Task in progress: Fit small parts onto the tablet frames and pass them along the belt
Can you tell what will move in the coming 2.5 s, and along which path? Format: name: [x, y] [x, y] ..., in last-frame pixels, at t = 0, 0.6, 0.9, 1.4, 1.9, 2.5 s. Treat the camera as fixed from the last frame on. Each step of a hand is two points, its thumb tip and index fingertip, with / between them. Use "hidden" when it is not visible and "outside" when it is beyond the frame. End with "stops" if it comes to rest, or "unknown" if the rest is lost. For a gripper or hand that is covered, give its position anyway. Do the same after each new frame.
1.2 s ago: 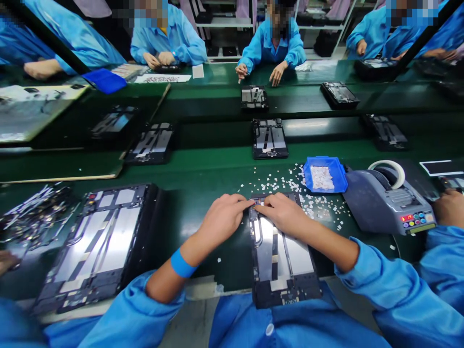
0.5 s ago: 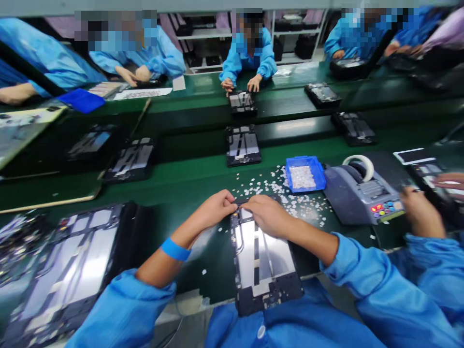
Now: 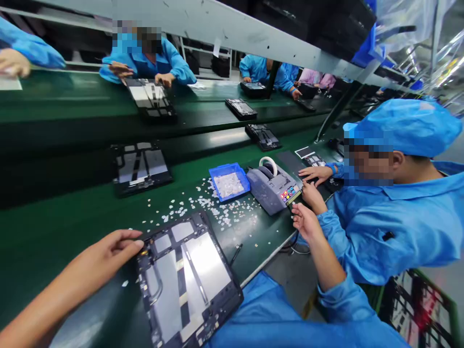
left hand: [148, 236]/[143, 235] [183, 256]/[183, 248] [139, 267]/[142, 270] [135, 267]/[142, 271] [131, 256]/[136, 261] [144, 249]/[148, 253]
right hand: [296, 203]/[296, 207] [210, 242]/[209, 249] [170, 258]/[156, 265] [165, 243]/[156, 244] [167, 241]/[158, 244] [171, 240]/[159, 243]

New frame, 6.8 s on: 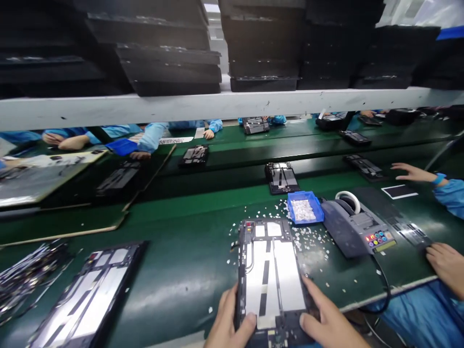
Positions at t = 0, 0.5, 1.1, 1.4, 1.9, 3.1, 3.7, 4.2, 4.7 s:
left hand: [247, 311]/[244, 282] [238, 248]/[243, 237] [247, 238]/[253, 242] [250, 245]/[249, 239] [251, 242]/[253, 243] [249, 242]/[248, 246] [246, 243]/[246, 245] [242, 239]/[248, 236] [243, 243]/[252, 236]
right hand: [303, 320]/[294, 276] [307, 276]/[301, 250] [255, 236]/[248, 241] [255, 238]/[251, 240] [257, 237]/[253, 240] [255, 244]/[256, 248] [302, 214]/[301, 219] [258, 231]/[260, 239] [259, 231]/[261, 239]

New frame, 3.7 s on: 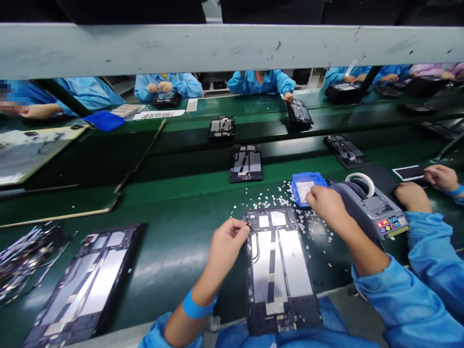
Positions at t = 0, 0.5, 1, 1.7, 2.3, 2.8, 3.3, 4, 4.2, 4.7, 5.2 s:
left hand: [247, 227]/[247, 228] [242, 222]/[249, 218] [244, 225]/[253, 219] [247, 213]/[252, 207] [253, 209]/[248, 209] [278, 236]/[276, 228] [241, 223]/[240, 227] [251, 216]/[251, 220] stops
right hand: [307, 196]/[305, 200] [260, 213]/[262, 221] [260, 213]/[263, 221] [268, 224]/[256, 221] [393, 233]/[388, 238] [329, 237]/[325, 243] [274, 218]/[265, 216] [265, 219]/[256, 216] stops

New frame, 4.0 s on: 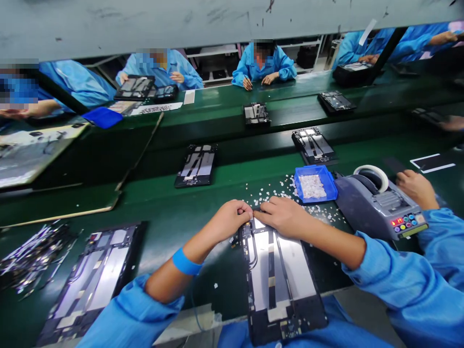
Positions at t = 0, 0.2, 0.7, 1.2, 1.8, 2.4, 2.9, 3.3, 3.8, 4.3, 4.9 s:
black tablet frame with silver panel: [280, 276] [280, 276] [280, 276] [280, 276] [280, 276] [278, 272] [143, 259] [122, 265] [97, 272] stops
black tablet frame with silver panel: [313, 145] [313, 145] [313, 145] [313, 145] [313, 145] [313, 145] [279, 152] [274, 151] [279, 271] [281, 283] [282, 282]
left hand: [250, 215]/[251, 219] [251, 214]/[251, 219] [251, 216]/[251, 221] [249, 214]/[251, 219] [248, 215]/[246, 209] [246, 266]/[241, 238] [130, 245]/[128, 235] unknown
right hand: [265, 218]/[256, 215] [265, 218]/[256, 215] [265, 217]/[258, 216] [265, 217]/[257, 215] [266, 218]/[260, 215] [300, 244]/[299, 238] [283, 154]/[284, 154] [277, 140]/[280, 143] [300, 244]/[291, 238] [307, 285]/[297, 250] [291, 247]/[281, 233]

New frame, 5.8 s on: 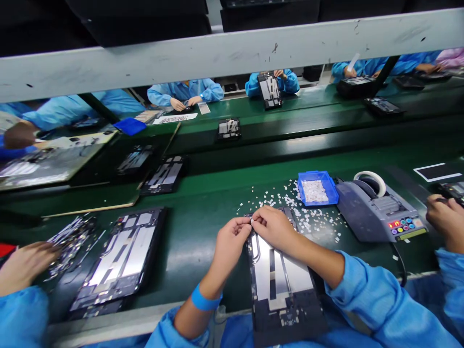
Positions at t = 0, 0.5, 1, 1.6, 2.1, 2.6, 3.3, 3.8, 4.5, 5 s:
left hand: [251, 226]/[252, 222] [250, 228]/[253, 228] [250, 225]/[251, 225] [252, 228]/[252, 228] [252, 227]/[251, 226] [241, 227]/[246, 221] [241, 228]/[249, 219] [240, 228]/[250, 223] [253, 216]/[248, 220] [256, 208]/[246, 215]
right hand: [255, 222]/[253, 223] [256, 225]/[254, 227] [309, 196]/[309, 200] [259, 225]/[258, 230] [308, 195]/[306, 199] [259, 214]/[263, 223] [257, 216]/[260, 222] [260, 215]/[258, 219] [265, 225]/[256, 227] [386, 240]/[383, 239]

